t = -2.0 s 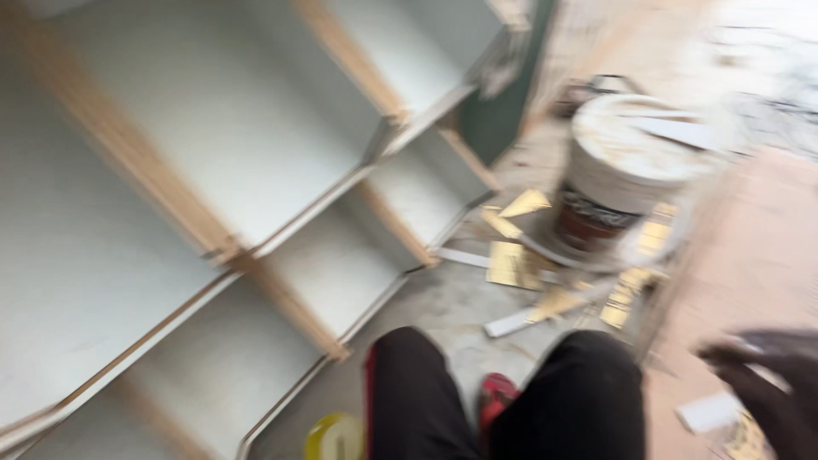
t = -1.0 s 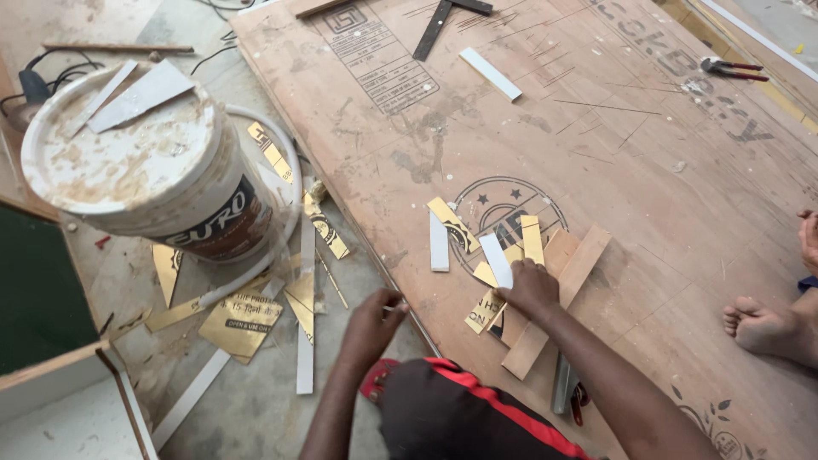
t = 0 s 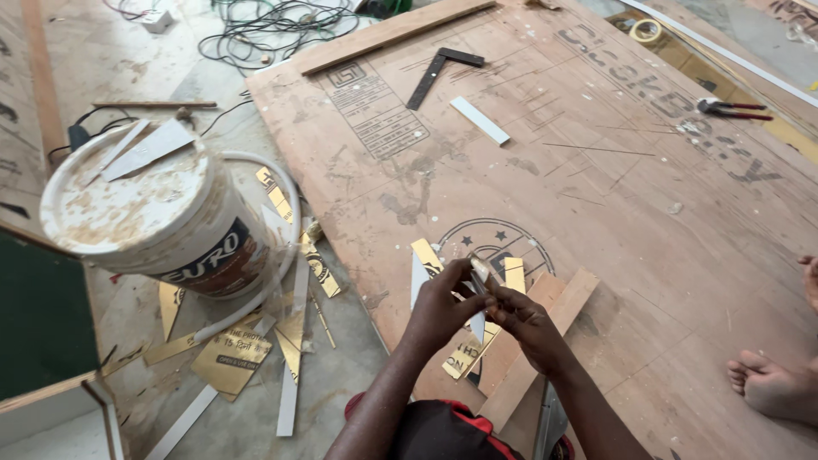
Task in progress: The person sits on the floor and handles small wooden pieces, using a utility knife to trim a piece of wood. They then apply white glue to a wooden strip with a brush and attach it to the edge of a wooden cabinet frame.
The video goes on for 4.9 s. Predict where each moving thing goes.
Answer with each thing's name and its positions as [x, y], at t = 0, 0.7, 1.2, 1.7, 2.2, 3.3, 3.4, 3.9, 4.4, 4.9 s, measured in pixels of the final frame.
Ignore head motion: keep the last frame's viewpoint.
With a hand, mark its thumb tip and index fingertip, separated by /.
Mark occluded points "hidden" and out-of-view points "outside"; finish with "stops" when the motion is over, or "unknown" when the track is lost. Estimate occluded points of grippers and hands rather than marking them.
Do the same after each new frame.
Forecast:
gold laminate strip with white back: [477, 304] [491, 309] [474, 283] [465, 273] [459, 274] [477, 282] [479, 283] [486, 288] [455, 277] [409, 294]
gold laminate strip with curled film end: hidden [512, 281] [520, 272] [523, 246] [517, 253] [512, 231] [513, 236] [507, 231] [489, 221] [483, 250]
left hand: [492, 300]/[476, 263] [489, 268]/[489, 254] [449, 263]/[456, 252] [450, 270]/[441, 239] [437, 271]/[435, 255] [465, 293]/[462, 268] [466, 295]/[464, 269] [470, 302]/[476, 284] [441, 292]/[437, 277] [399, 294]/[400, 281]
right hand: [498, 310]/[488, 288] [550, 301]/[519, 290] [539, 296]/[519, 279] [521, 291]/[510, 264] [545, 280]/[511, 264] [505, 301]/[499, 289] [505, 300]/[499, 290] [499, 302]/[493, 294] [486, 287]/[483, 274] [502, 262]/[495, 261]

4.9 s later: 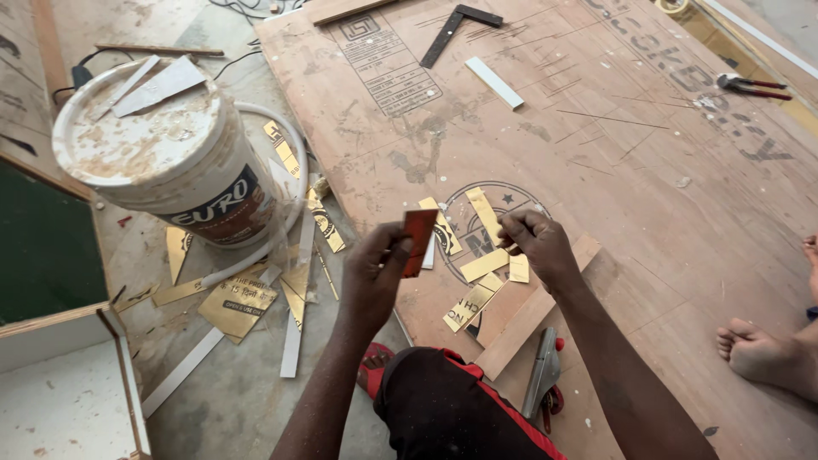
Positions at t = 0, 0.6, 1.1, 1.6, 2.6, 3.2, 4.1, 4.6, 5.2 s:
gold laminate strip with white back: [417, 243] [359, 252] [371, 238] [470, 192] [491, 200] [502, 220] [511, 225] [513, 219] [499, 224]
gold laminate strip with curled film end: [486, 216] [441, 177] stops
narrow wooden strip: [538, 307] [538, 307] [518, 263] [503, 220] [506, 184] [455, 172] stops
wide plywood block: [514, 299] [514, 299] [516, 267] [498, 229] [505, 203] [502, 205] [481, 217] stops
grey hand plane with red knob: [543, 374] [543, 374] [543, 374] [543, 374] [543, 374] [543, 374] [515, 343] [486, 311] [486, 311]
left hand: [407, 242]/[408, 230] [352, 249]/[359, 242] [365, 235]/[370, 230] [461, 208]/[478, 175] [482, 206]/[496, 189] [494, 232]/[504, 210] [516, 239]/[516, 215] [514, 227]/[517, 226] [498, 238]/[500, 233]
right hand: [508, 222]/[500, 221] [486, 304]/[513, 267] [479, 287]/[500, 273] [460, 249]/[488, 230] [476, 269]/[511, 232] [472, 268]/[508, 241] [516, 310]/[537, 299] [535, 223]/[544, 219] [519, 229]/[525, 229]

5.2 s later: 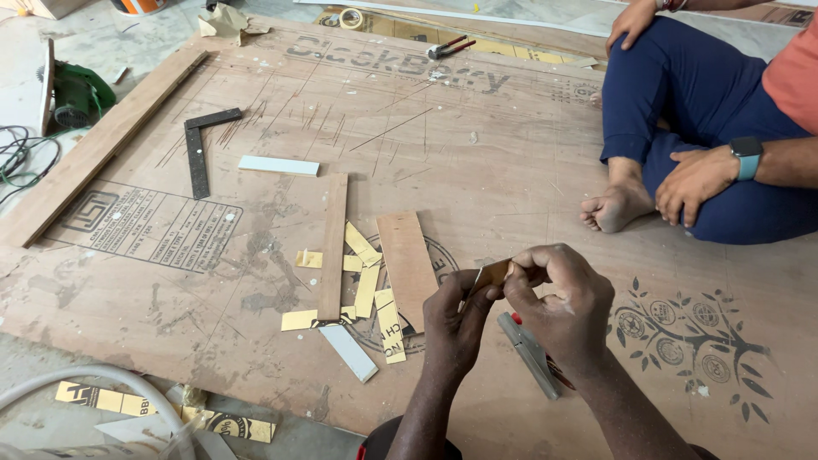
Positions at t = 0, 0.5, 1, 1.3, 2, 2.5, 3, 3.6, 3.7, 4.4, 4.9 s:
gold laminate strip with white back: [487, 277] [485, 283] [482, 301] [472, 305] [479, 302] [485, 312] [485, 309] [483, 308] [483, 290] [416, 267] [415, 251]
grey hand plane with red knob: [530, 354] [530, 354] [530, 354] [530, 354] [530, 354] [530, 354] [530, 354] [530, 354] [530, 354] [535, 344] [463, 272]
left hand: [494, 289]/[488, 281] [484, 290]/[489, 285] [482, 295]/[489, 287] [470, 289]/[480, 283] [478, 295]/[488, 293] [480, 305]/[491, 306] [481, 299]/[490, 303] [483, 294]/[488, 300] [488, 302]/[469, 274] [424, 273]/[429, 259] [427, 258]/[430, 241]
right hand: [514, 268]/[523, 265] [489, 285]/[514, 275] [478, 294]/[493, 279] [488, 297]/[504, 289] [503, 262]/[492, 278] [500, 263]/[501, 283] [507, 255]/[495, 279] [510, 261]/[496, 278] [504, 262]/[496, 276] [531, 364]/[539, 314] [459, 286]/[469, 251]

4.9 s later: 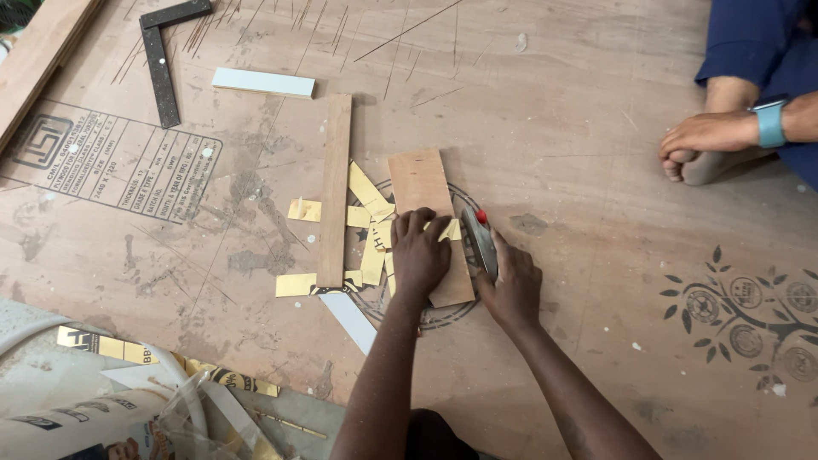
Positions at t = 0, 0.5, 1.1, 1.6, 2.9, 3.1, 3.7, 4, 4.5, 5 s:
grey hand plane with red knob: [487, 253] [473, 232] [473, 230] [473, 224] [473, 233] [470, 225] [473, 236] [472, 237] [472, 227] [474, 245]
left hand: [443, 241]/[447, 219] [448, 231]/[446, 210] [449, 225]/[449, 206] stops
right hand: [481, 274]/[496, 233] [465, 251]/[479, 211] [468, 251]/[478, 206] [467, 247]/[479, 205] [466, 250]/[478, 208] [464, 240]/[478, 199] [466, 256]/[479, 216] [463, 254]/[477, 213] [464, 251]/[480, 210] [463, 259]/[480, 215]

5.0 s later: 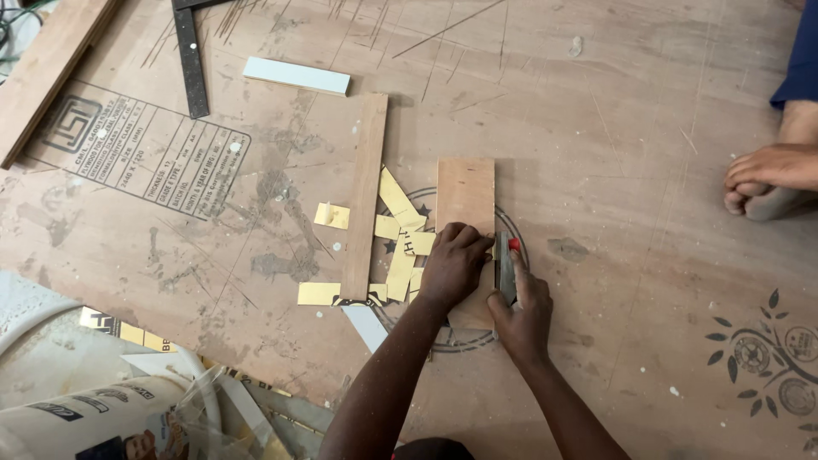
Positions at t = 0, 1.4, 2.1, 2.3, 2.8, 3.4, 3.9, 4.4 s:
grey hand plane with red knob: [507, 277] [510, 234] [509, 241] [509, 269] [508, 254] [508, 232] [508, 281] [513, 272]
left hand: [487, 259]/[492, 240] [485, 256]/[492, 237] [485, 259]/[492, 240] [490, 261]/[495, 241] [489, 255]/[494, 236] [484, 256]/[492, 238] [489, 260]/[495, 243] [490, 256]/[482, 217]
right hand: [493, 291]/[517, 247] [498, 262]/[521, 221] [497, 257]/[520, 217] [496, 284]/[517, 242] [498, 269]/[521, 227] [499, 255]/[522, 218] [497, 294]/[520, 253] [500, 280]/[521, 240]

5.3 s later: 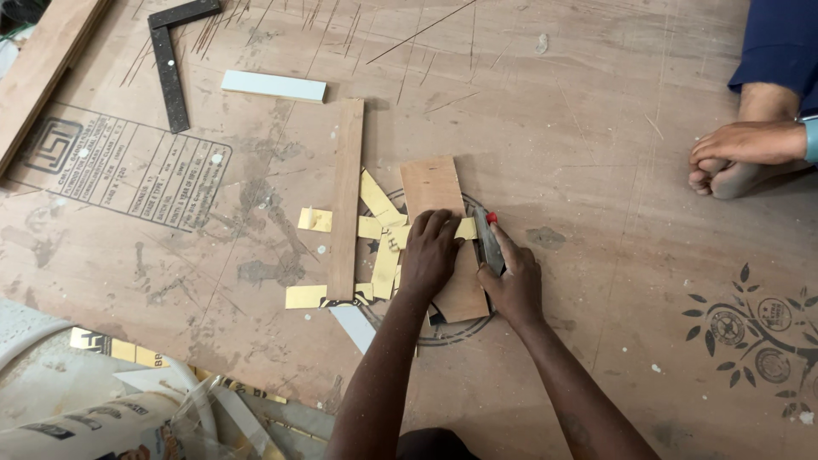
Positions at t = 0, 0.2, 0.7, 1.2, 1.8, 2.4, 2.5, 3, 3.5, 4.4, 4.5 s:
grey hand plane with red knob: [491, 250] [494, 250] [503, 252] [492, 243] [491, 240] [492, 229] [493, 247] [490, 230] [496, 247] [494, 243] [493, 235]
left hand: [460, 242]/[457, 216] [460, 241]/[461, 219] [478, 248]/[475, 225] [470, 237]/[466, 214] [468, 234]/[469, 212] [471, 234]/[471, 213] stops

